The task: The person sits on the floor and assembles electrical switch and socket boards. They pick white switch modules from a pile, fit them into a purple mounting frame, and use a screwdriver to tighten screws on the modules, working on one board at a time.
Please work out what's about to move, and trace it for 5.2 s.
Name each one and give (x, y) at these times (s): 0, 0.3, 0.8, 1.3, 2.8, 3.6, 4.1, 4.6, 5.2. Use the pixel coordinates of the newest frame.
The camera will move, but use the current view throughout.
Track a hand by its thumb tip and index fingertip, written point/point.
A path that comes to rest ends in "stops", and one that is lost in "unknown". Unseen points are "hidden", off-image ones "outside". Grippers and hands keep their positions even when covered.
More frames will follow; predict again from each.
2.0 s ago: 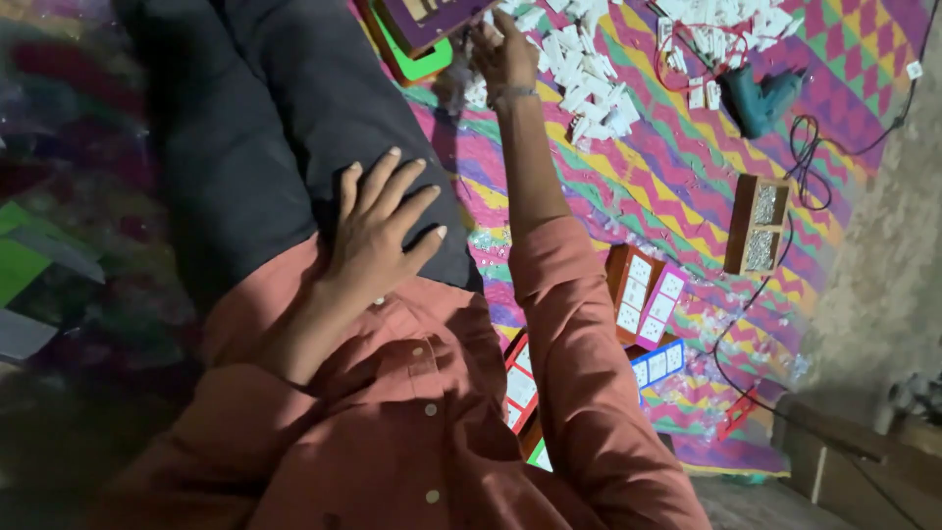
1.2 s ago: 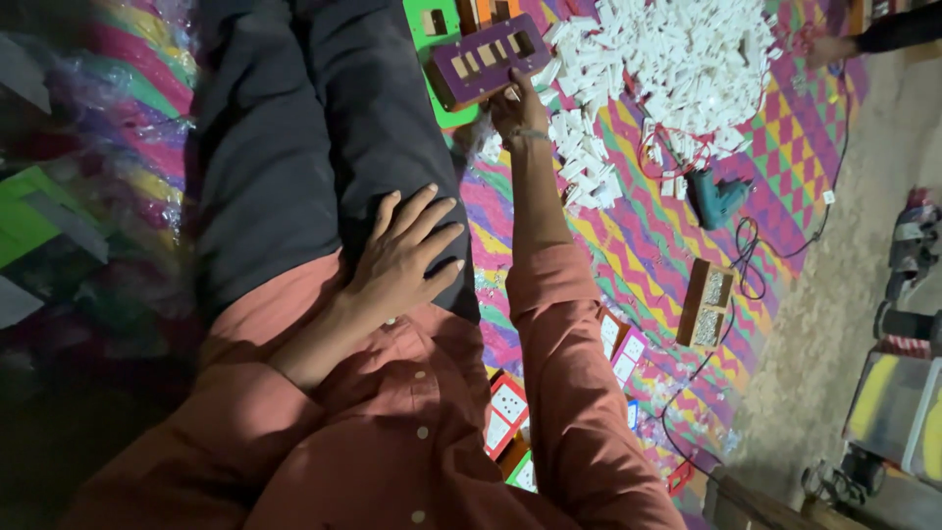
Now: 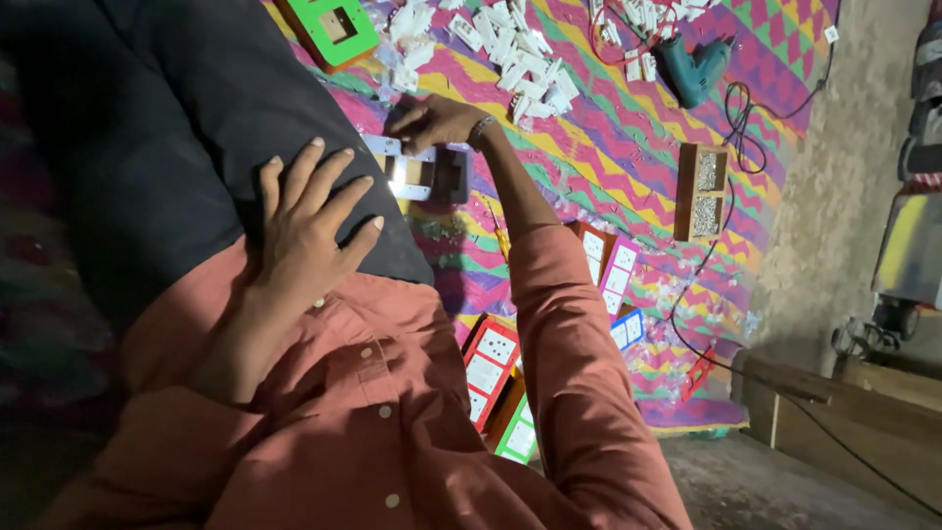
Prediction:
small white switch module: hidden hidden (507, 82) (461, 81) (474, 115) (474, 115) (474, 115) (479, 109) (484, 102)
small white switch module: hidden hidden hidden hidden hidden (536, 123) (492, 95) (486, 93) (493, 103)
left hand: (376, 220)/(365, 181) (373, 213)/(362, 176) (369, 206)/(358, 166) (371, 209)/(360, 170) (371, 216)/(359, 178) (356, 215)/(344, 178) (361, 215)/(352, 178) (365, 212)/(354, 175) (368, 209)/(357, 170)
right hand: (397, 157)/(374, 130) (486, 55)/(496, 35) (480, 86)/(497, 50) (424, 67)/(436, 52) (541, 56)/(529, 67) (541, 108)/(556, 99) (477, 98)/(496, 67) (461, 108)/(479, 53) (468, 103)/(496, 63)

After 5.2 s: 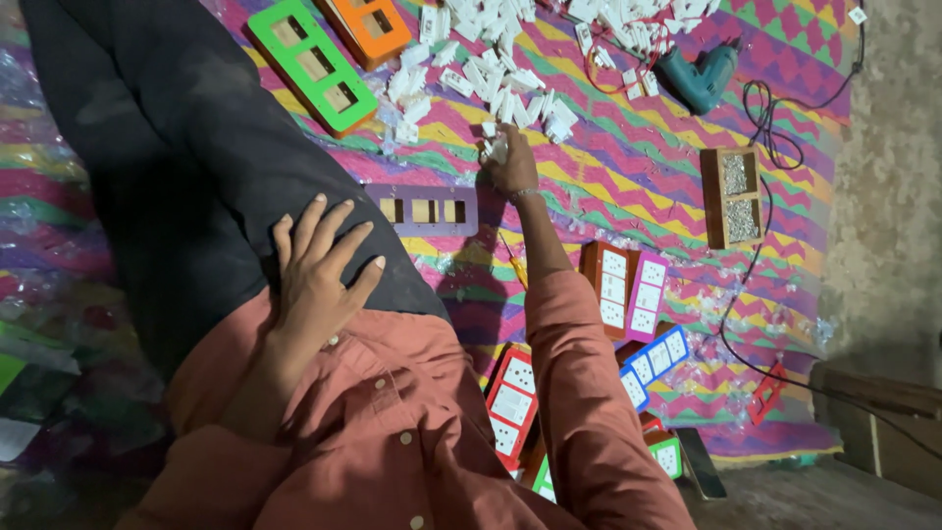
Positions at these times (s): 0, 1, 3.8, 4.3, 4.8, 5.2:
right hand: (475, 153)/(497, 113) (477, 152)/(500, 119) outside outside outside outside

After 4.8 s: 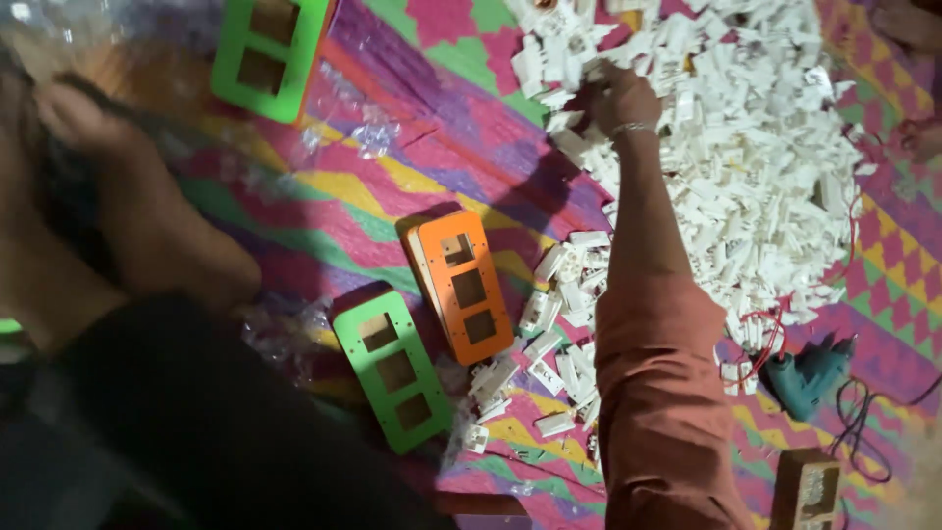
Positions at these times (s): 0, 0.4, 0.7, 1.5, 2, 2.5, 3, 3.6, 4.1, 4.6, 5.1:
white five-pin socket module: hidden hidden hidden hidden outside (491, 527) outside (484, 495) (436, 471) (429, 481) (426, 472)
left hand: (709, 34)/(682, 1) (552, 173)/(537, 149) (432, 291)/(419, 268) outside outside outside outside outside stops
right hand: (595, 82)/(600, 58) (613, 166)/(616, 120) (648, 292)/(644, 268) (587, 500)/(626, 472) outside/(560, 512) outside/(518, 494) outside (496, 497)/(504, 473) (442, 469)/(450, 447) (436, 463)/(438, 462) (430, 466)/(447, 440)

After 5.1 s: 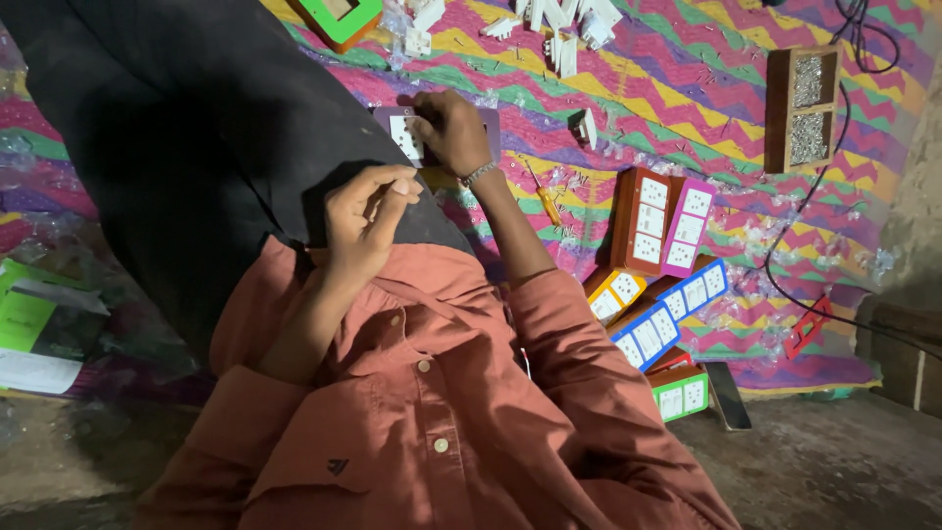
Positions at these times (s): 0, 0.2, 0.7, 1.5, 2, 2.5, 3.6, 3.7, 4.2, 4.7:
purple faceplate: (433, 135) (429, 134) (434, 136) (433, 117) (488, 103) (477, 174) (487, 174) (483, 172) (467, 178) (459, 181)
white five-pin socket module: (406, 137) (406, 136) (414, 140) (411, 114) (453, 94) (452, 162) (431, 168) (432, 168) (436, 167) (440, 166)
left hand: (403, 184)/(413, 172) (403, 183)/(411, 171) (405, 181)/(415, 169) (403, 162)/(414, 150) (427, 160)/(394, 106) (458, 182)/(443, 116) (436, 186)/(417, 119) (436, 183)/(416, 117) (440, 183)/(423, 118) (442, 183)/(425, 114)
right hand: (406, 127)/(414, 100) (421, 173)/(414, 96) (438, 172)/(418, 102) (431, 145)/(418, 77) (488, 137)/(478, 60) (485, 205)/(463, 111) (487, 196)/(490, 186) (488, 195)/(489, 187) (558, 198)/(562, 190) (570, 204)/(577, 200)

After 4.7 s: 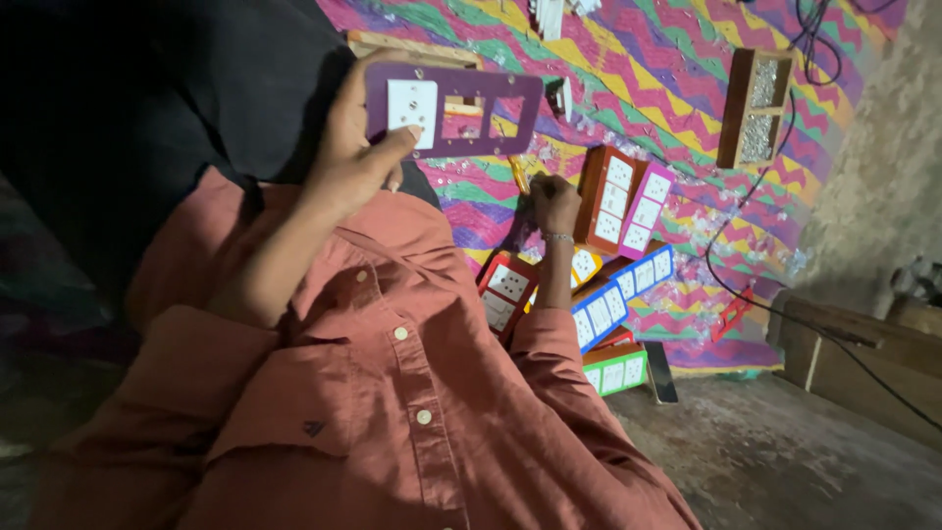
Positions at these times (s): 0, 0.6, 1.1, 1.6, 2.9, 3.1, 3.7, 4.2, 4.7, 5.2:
purple faceplate: (453, 112) (465, 110) (465, 116) (456, 122) (450, 127) (462, 155) (369, 187) (426, 257) (450, 261) (404, 238)
white five-pin socket module: (412, 113) (418, 111) (422, 115) (421, 122) (418, 120) (422, 137) (358, 127) (396, 200) (410, 207) (362, 183)
left hand: (413, 133)/(401, 51) (418, 132)/(408, 49) (422, 138)/(414, 57) (423, 146)/(423, 62) (431, 124)/(405, 95) (420, 137)/(409, 106) (334, 114)/(350, 107) (373, 198)/(365, 158) (403, 218)/(408, 177) (357, 194)/(351, 154)
right hand: (535, 178)/(542, 175) (545, 178)/(551, 176) (607, 136)/(615, 135) (455, 108)/(454, 96) (453, 137)/(477, 109) (498, 185)/(512, 140) (466, 167)/(474, 159) (475, 172)/(475, 169) (433, 196)/(434, 200) (399, 188)/(402, 190)

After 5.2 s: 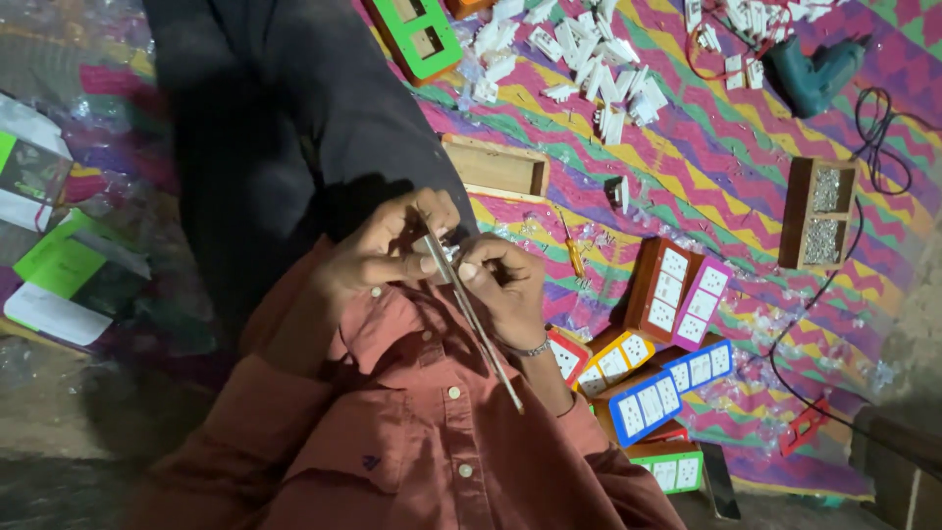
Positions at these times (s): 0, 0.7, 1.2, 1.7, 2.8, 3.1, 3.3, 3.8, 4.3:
purple faceplate: (468, 309) (463, 326) (468, 333) (467, 331) (467, 335) stops
white five-pin socket module: (439, 259) (446, 272) (447, 277) (447, 278) (444, 284) (445, 285) stops
left hand: (433, 268)/(433, 235) (438, 284)/(442, 257) (439, 283)/(444, 263) (441, 286)/(444, 264) (438, 288)/(442, 272) (439, 291)/(438, 277) (437, 292)/(439, 280) stops
right hand: (467, 265)/(469, 267) (470, 271)/(475, 265) (460, 280)/(460, 271) (464, 283)/(462, 271) (457, 276)/(457, 269) (455, 274)/(462, 283) (481, 275)/(460, 280) (473, 272)/(467, 285) (476, 275)/(459, 280)

